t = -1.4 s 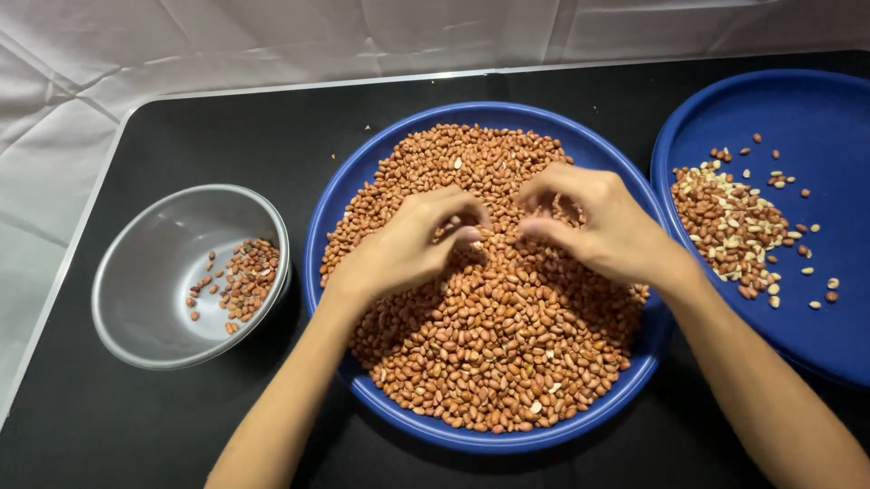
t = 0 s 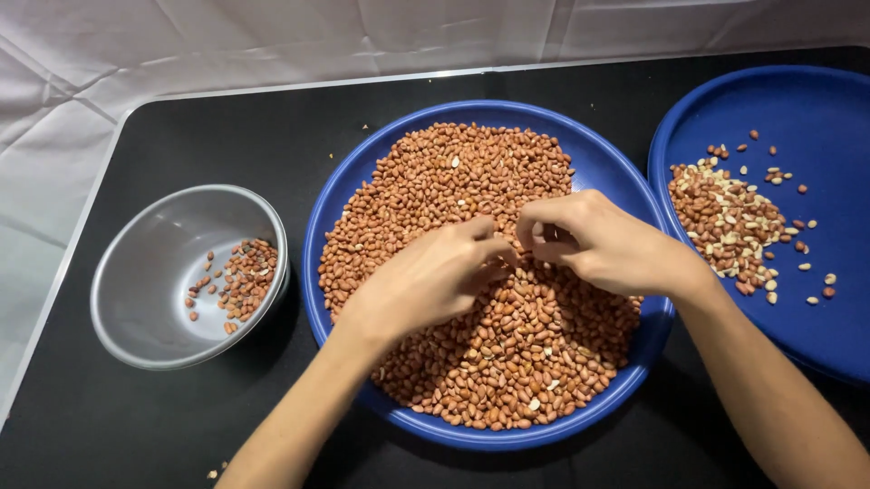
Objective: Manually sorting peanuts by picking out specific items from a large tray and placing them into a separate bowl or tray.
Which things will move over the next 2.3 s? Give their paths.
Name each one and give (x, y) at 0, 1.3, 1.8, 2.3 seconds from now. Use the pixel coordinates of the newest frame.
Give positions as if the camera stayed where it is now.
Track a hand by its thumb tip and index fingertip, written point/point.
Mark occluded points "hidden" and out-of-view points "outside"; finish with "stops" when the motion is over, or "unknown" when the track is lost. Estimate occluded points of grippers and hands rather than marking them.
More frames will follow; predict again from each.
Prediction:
left hand: (467, 283)/(510, 260) (481, 288)/(525, 271) (514, 266)/(541, 251) (496, 267)/(506, 241)
right hand: (530, 246)/(534, 255) (555, 243)/(531, 249) (542, 263)/(495, 240) (537, 279)/(514, 285)

